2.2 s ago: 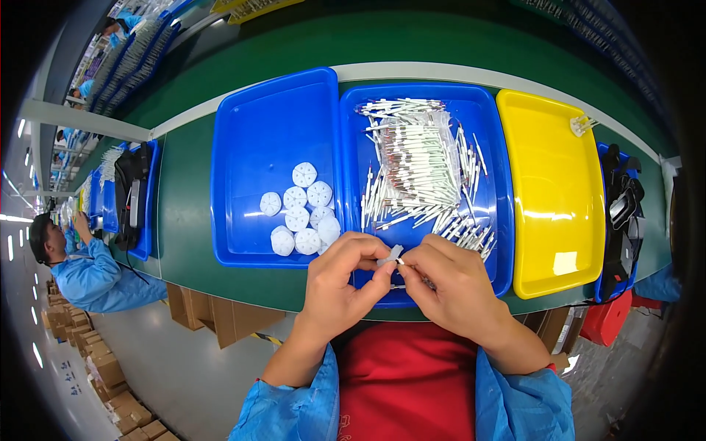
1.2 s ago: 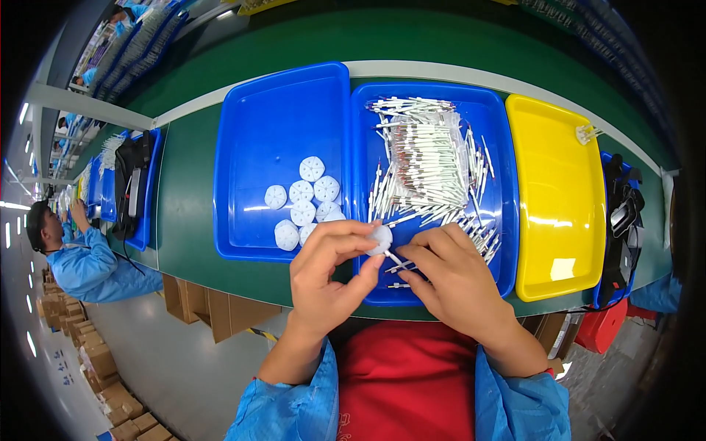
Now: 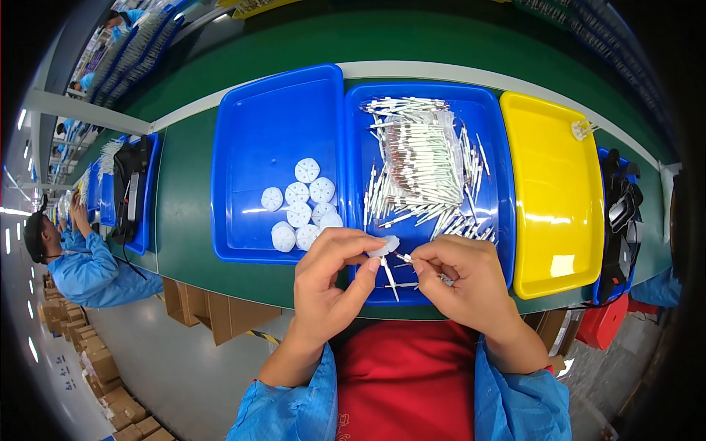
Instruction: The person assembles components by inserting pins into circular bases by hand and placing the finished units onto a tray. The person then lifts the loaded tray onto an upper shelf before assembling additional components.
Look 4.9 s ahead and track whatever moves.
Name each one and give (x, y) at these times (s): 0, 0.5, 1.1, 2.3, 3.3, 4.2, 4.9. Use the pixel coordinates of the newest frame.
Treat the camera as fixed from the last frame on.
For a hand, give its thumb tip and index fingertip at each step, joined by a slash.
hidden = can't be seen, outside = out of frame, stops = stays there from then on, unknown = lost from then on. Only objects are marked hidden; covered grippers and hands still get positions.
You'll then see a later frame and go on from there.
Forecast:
thin white pin: (411, 260) (410, 263) (411, 257) (404, 273) (388, 278) (404, 280) (404, 293)
thin white pin: hidden hidden hidden hidden (433, 254) (410, 259) (406, 267)
left hand: (371, 260)/(376, 242) (372, 260)/(375, 240) (378, 266)/(380, 247) (394, 274)/(385, 257) (365, 254)/(361, 236) (377, 262)/(380, 241) (388, 265)/(383, 253)
right hand: (419, 272)/(419, 266) (418, 272)/(418, 264) (417, 268)/(415, 258) (402, 276)/(407, 265) (418, 266)/(421, 247) (420, 268)/(417, 259) (404, 280)/(407, 270)

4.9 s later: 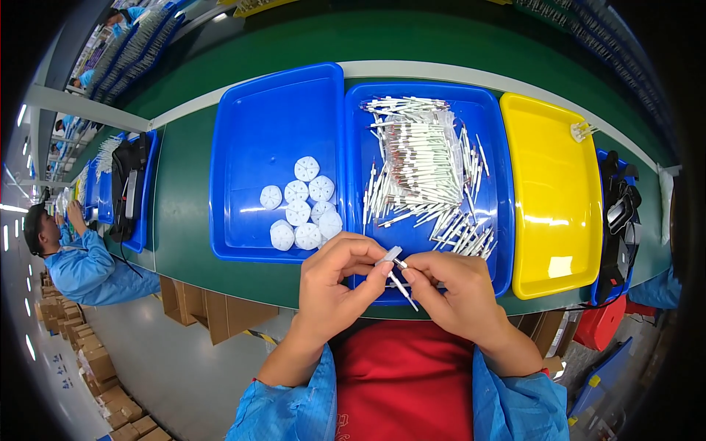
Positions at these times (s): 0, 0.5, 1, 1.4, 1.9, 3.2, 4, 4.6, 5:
white round perforated base: (389, 257) (392, 257) (392, 251) (391, 258) (378, 242) (391, 254) (391, 254) (394, 256) (388, 261)
thin white pin: (406, 267) (402, 265) (400, 268) (401, 274) (391, 274) (409, 291) hidden hidden hidden
left hand: (387, 265)/(383, 252) (388, 268)/(383, 255) (387, 271)/(395, 246) (388, 276)/(388, 251) (369, 250)/(364, 239) (390, 268)/(384, 250) (389, 269)/(388, 247) (389, 275)/(387, 254) (390, 276)/(386, 255)
right hand: (404, 280)/(407, 270) (402, 276)/(406, 266) (400, 278)/(402, 262) (400, 281)/(401, 265) (433, 271)/(431, 257) (402, 277)/(412, 267) (403, 277)/(410, 265) (400, 282)/(406, 268) (398, 285)/(405, 271)

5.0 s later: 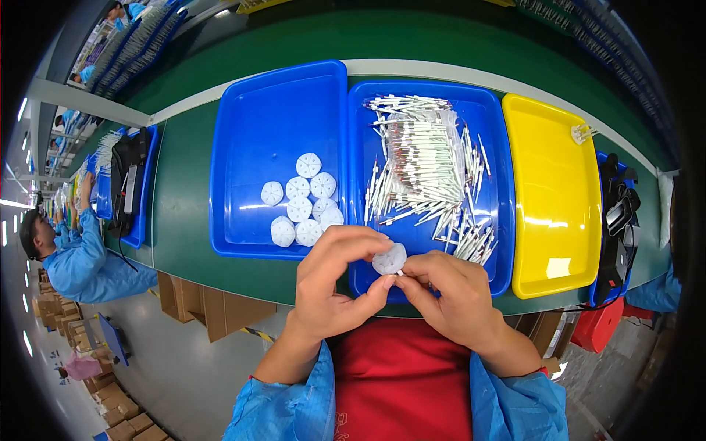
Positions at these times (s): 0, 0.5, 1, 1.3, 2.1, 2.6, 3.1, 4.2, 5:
white round perforated base: (389, 258) (366, 231) (382, 237) (387, 237) (391, 245) (392, 247) (396, 249) (396, 260) (396, 265)
thin white pin: (400, 273) (383, 262) (398, 275) (400, 274) (405, 272) hidden hidden hidden hidden
thin white pin: hidden hidden (402, 251) (409, 251) (410, 256) (410, 256) (408, 260) (406, 274) (404, 278)
left hand: (390, 273)/(387, 252) (358, 242)/(359, 222) (364, 247)/(364, 223) (372, 251)/(372, 228) (373, 257)/(378, 240) (380, 262)/(383, 242) (392, 266)/(388, 247) (391, 278)/(387, 260) (391, 280)/(391, 258)
right hand: (398, 283)/(405, 269) (410, 282)/(411, 270) (410, 260)/(415, 252) (417, 261)/(421, 254) (422, 265)/(425, 258) (414, 265)/(419, 257) (409, 274)/(417, 264) (405, 282)/(410, 268) (403, 287)/(410, 275)

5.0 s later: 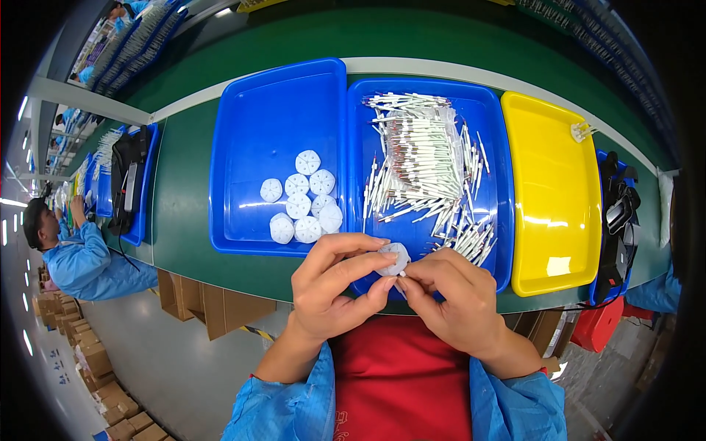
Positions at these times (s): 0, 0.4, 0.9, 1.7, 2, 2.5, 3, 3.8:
white round perforated base: (394, 259) (394, 259) (396, 259) (399, 260) (401, 251) (563, 124) (572, 128) (572, 128)
white round perforated base: (298, 205) (298, 205) (298, 205) (298, 205) (298, 205) (298, 205) (314, 213) (394, 234)
thin white pin: (403, 275) (402, 275) (403, 275) (403, 277) (419, 283) hidden hidden hidden
left hand: (390, 276)/(390, 254) (392, 278)/(387, 260) (390, 277)/(389, 260) (392, 279)/(399, 259) (388, 266)/(393, 246) (314, 222)/(284, 184) (318, 218)/(308, 202) (387, 248)/(386, 225)
right hand: (402, 284)/(409, 272) (401, 284)/(408, 271) (402, 284)/(409, 272) (405, 284)/(410, 273) (430, 273)/(432, 254) (550, 140)/(560, 126) (468, 255)/(461, 240) (422, 252)/(425, 239)

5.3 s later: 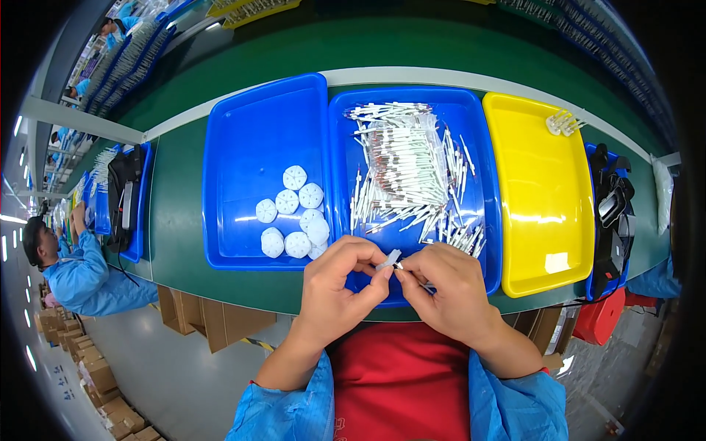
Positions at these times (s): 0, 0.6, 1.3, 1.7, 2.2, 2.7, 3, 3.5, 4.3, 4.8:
white round perforated base: (388, 261) (387, 255) (376, 243) (382, 248) (382, 259) (385, 262) (383, 257) (371, 247) (383, 249) (383, 252)
thin white pin: (410, 276) (397, 271) (386, 277) (393, 280) (397, 292) (397, 296) (392, 290) (383, 280) (390, 287) (394, 286)
thin white pin: hidden hidden (405, 259) (406, 258) (398, 268) (395, 268) (395, 271) (392, 272) (397, 281) (400, 284)
left hand: (386, 269)/(383, 255) (385, 274)/(387, 252) (364, 255)/(360, 240) (373, 261)/(373, 239) (381, 268)/(377, 252) (383, 270)/(377, 258) (383, 271)/(379, 249) (368, 265)/(365, 246) (370, 263)/(369, 240) (372, 267)/(376, 245)
right hand: (402, 278)/(409, 272) (396, 280)/(401, 268) (405, 267)/(411, 257) (409, 264)/(411, 259) (397, 281)/(403, 271) (395, 277)/(400, 269) (395, 280)/(399, 267) (427, 276)/(432, 259) (411, 266)/(415, 258) (404, 272)/(411, 254)

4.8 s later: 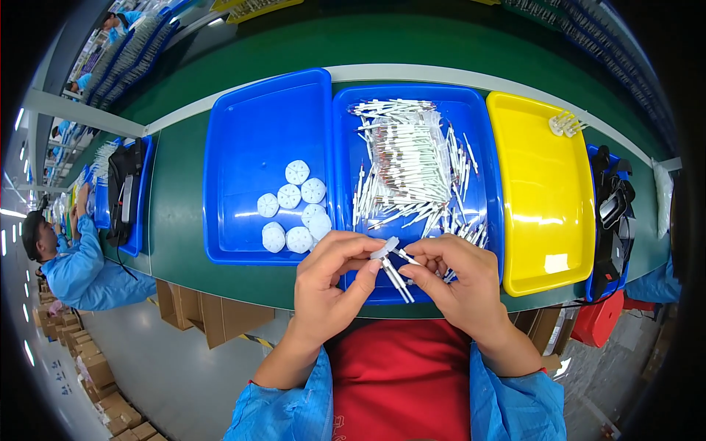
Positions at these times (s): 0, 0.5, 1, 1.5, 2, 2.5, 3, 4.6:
white round perforated base: (385, 248) (385, 252) (387, 259) (388, 253) (386, 259) (370, 242) (380, 246) (385, 259)
thin white pin: (410, 259) (404, 262) (409, 273) (400, 269) (398, 274) (391, 269) (395, 285) hidden
left hand: (374, 263)/(379, 242) (383, 267)/(381, 249) (386, 266)/(379, 256) (383, 272)/(386, 249) (383, 275)/(382, 253) (365, 253)/(357, 244) (365, 257)/(366, 235) (383, 267)/(377, 256)
right hand: (406, 269)/(413, 251) (401, 272)/(409, 267) (400, 275)/(408, 271) (397, 278)/(403, 267) (397, 283)/(402, 271) (430, 280)/(432, 266) (404, 269)/(409, 257) (397, 277)/(403, 271)

